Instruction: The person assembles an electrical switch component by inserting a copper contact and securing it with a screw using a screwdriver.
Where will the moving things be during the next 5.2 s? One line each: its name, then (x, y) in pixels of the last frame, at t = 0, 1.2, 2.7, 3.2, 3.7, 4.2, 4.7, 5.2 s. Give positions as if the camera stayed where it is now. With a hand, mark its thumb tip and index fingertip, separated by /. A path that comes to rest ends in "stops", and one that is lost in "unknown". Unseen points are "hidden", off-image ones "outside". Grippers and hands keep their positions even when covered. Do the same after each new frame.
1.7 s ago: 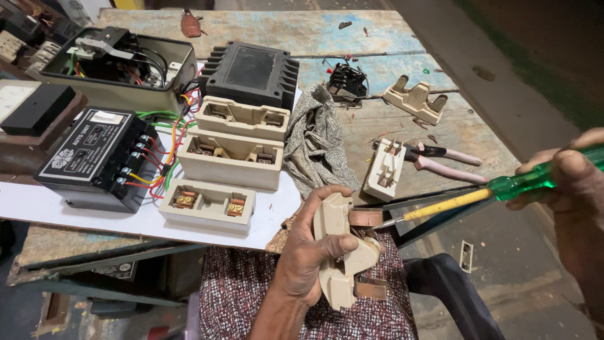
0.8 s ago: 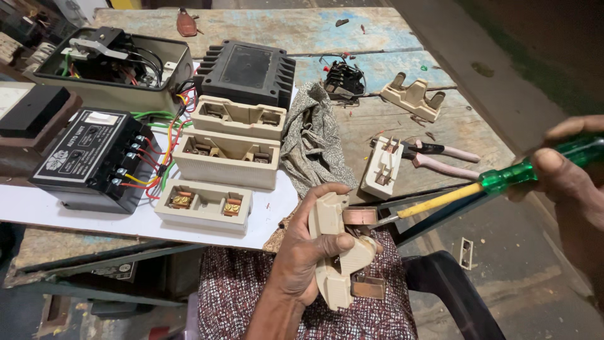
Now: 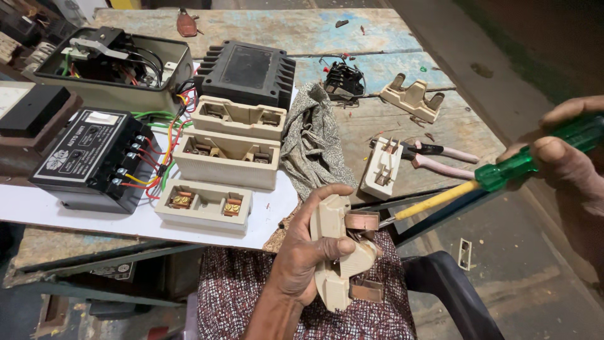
beige ceramic fuse carrier with copper contacts: (341, 256) (341, 257) (340, 258) (342, 260) (341, 260) (343, 262) (352, 272) (347, 269)
green-handled screwdriver with yellow shaft: (477, 183) (477, 184) (473, 183) (472, 177) (464, 171) (467, 171) (474, 173) (468, 176)
left hand: (351, 244)/(350, 191) (350, 246)/(351, 192) (351, 247)/(353, 191) (349, 242)/(358, 191) (345, 239)/(356, 191) (351, 240)/(362, 193) (352, 247)/(373, 202) (351, 245)/(367, 198)
right hand: (540, 147)/(545, 126) (535, 149)/(544, 130) (543, 145)/(542, 112) (539, 126)/(537, 87) (529, 115)/(535, 74) (546, 106)/(535, 93) (590, 47)/(590, 119) (578, 55)/(577, 125)

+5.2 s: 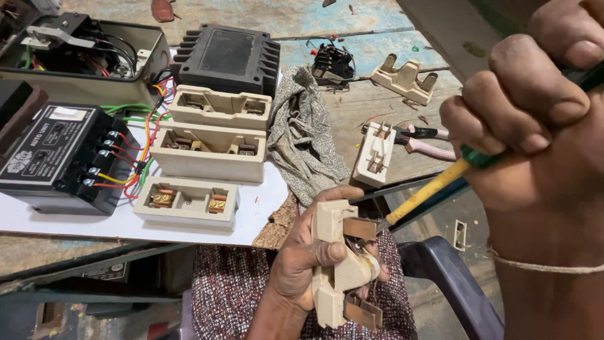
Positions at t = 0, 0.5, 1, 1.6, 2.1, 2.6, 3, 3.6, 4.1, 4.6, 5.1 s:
green-handled screwdriver with yellow shaft: (465, 163) (465, 159) (471, 166) (476, 170) (472, 173) (489, 181) (493, 181) (494, 197) (494, 188) (484, 192) (490, 197)
left hand: (342, 241)/(359, 189) (339, 242)/(361, 188) (337, 248)/(361, 188) (343, 251)/(361, 190) (338, 252)/(364, 193) (342, 255)/(368, 194) (345, 254)/(367, 194) (339, 256)/(368, 199) (342, 253)/(366, 196) (338, 255)/(366, 198) (336, 254)/(363, 202)
right hand: (590, 23)/(586, 104) (585, 27)/(583, 97) outside (587, 51)/outside (600, 51)/(602, 117) outside outside outside outside outside outside

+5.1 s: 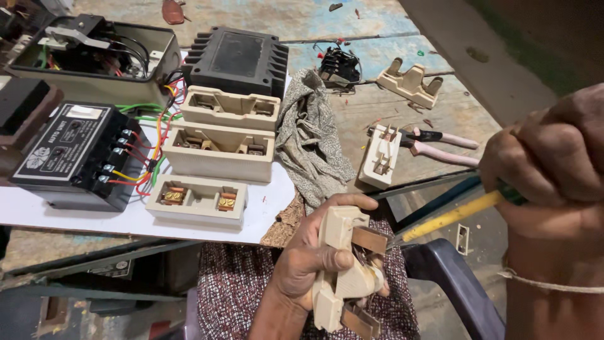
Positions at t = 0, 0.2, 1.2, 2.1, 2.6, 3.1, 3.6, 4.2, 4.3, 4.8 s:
beige ceramic fuse carrier with copper contacts: (343, 271) (342, 268) (336, 267) (320, 269) (324, 272) (333, 257) (349, 254) (348, 259) (346, 261) (345, 265)
green-handled screwdriver with yellow shaft: (498, 196) (493, 193) (513, 123) (388, 108) stops
left hand: (345, 251)/(371, 201) (343, 247)/(369, 199) (340, 254)/(346, 207) (297, 239)/(340, 180) (304, 248)/(347, 192) (336, 244)/(342, 188) (379, 255)/(371, 201) (366, 247)/(365, 208) (361, 249)/(362, 212) (350, 244)/(355, 216)
right hand: outside outside outside (375, 314)/(370, 288) (368, 296)/(364, 280) (378, 290)/(373, 277) (389, 248)/(385, 228) (379, 238)/(376, 227) (386, 237)/(381, 223) (401, 257)/(404, 245)

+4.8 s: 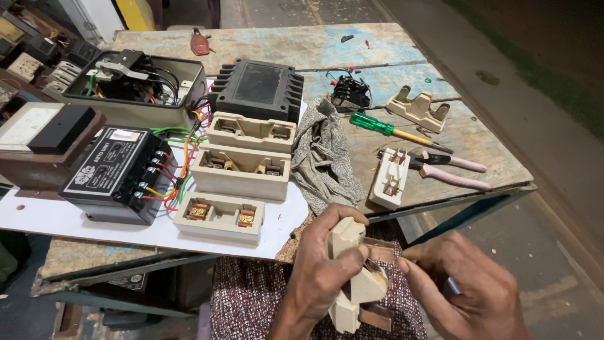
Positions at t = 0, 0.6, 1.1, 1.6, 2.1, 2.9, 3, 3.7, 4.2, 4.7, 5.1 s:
beige ceramic fuse carrier with copper contacts: (355, 275) (350, 273) (347, 272) (351, 272) (352, 276) (354, 274) (354, 275) (357, 278) (363, 282) (367, 287) (360, 284)
left hand: (360, 255)/(364, 230) (359, 245)/(358, 229) (350, 233)/(352, 218) (347, 226)/(349, 218) (351, 233)/(352, 230) (357, 239)/(356, 234) (356, 240)/(356, 236) (358, 258)/(363, 243) (376, 262)/(367, 232) (376, 261)/(384, 241) (368, 251)/(370, 243)
right hand: (407, 268)/(410, 257) (385, 269)/(381, 247) (389, 273)/(373, 260) (397, 263)/(391, 268) (392, 274)/(378, 254) (389, 287)/(372, 238) (386, 288)/(375, 245) (378, 257)/(369, 244) (378, 236)/(375, 227) (396, 232)/(388, 228) (406, 250)/(402, 244)

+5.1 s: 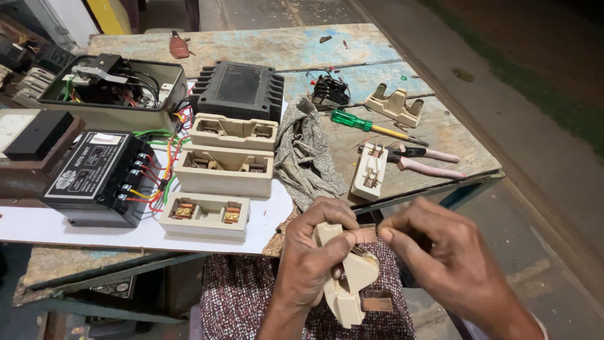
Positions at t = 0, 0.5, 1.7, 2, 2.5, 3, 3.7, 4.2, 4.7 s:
beige ceramic fuse carrier with copper contacts: (346, 272) (323, 259) (318, 258) (327, 251) (366, 238) (371, 240) (383, 245) (396, 261) (399, 258)
left hand: (353, 241)/(355, 233) (318, 230)/(318, 217) (300, 238)/(305, 222) (308, 233)/(309, 204) (355, 228)/(350, 224) (357, 242)/(355, 228) (384, 254)/(370, 238) (408, 279)/(407, 243) (412, 279)/(403, 230)
right hand: (389, 238)/(386, 233) (390, 273)/(388, 274) (386, 262)/(380, 276) (398, 265)/(381, 267) (422, 241)/(411, 249) (421, 241)/(404, 245) (431, 247)/(421, 249) (432, 258)/(417, 261) (433, 257)/(422, 247)

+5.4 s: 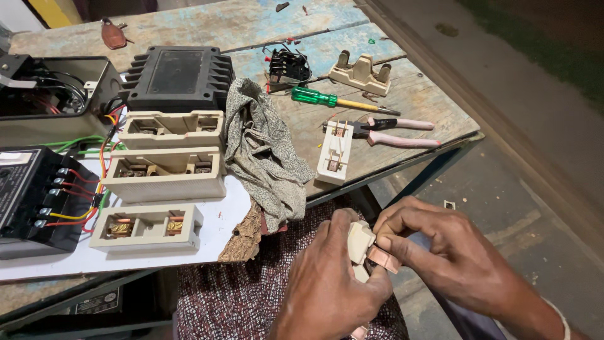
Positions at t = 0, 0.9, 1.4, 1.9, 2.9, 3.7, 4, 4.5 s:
beige ceramic fuse carrier with copper contacts: (359, 262) (352, 265) (347, 271) (344, 271) (345, 259) (334, 253) stops
left hand: (379, 270)/(353, 217) (359, 263)/(348, 213) (354, 224)/(345, 219) (349, 226)/(345, 220) (345, 228)/(335, 209) (339, 228)/(319, 204) (333, 236)/(320, 205) (324, 229)/(316, 208)
right hand: (384, 241)/(383, 240) (368, 251)/(373, 237) (361, 253)/(364, 238) (361, 259)/(357, 239) (373, 239)/(363, 225) (356, 246)/(350, 219) (350, 243)/(343, 220) (350, 248)/(344, 215)

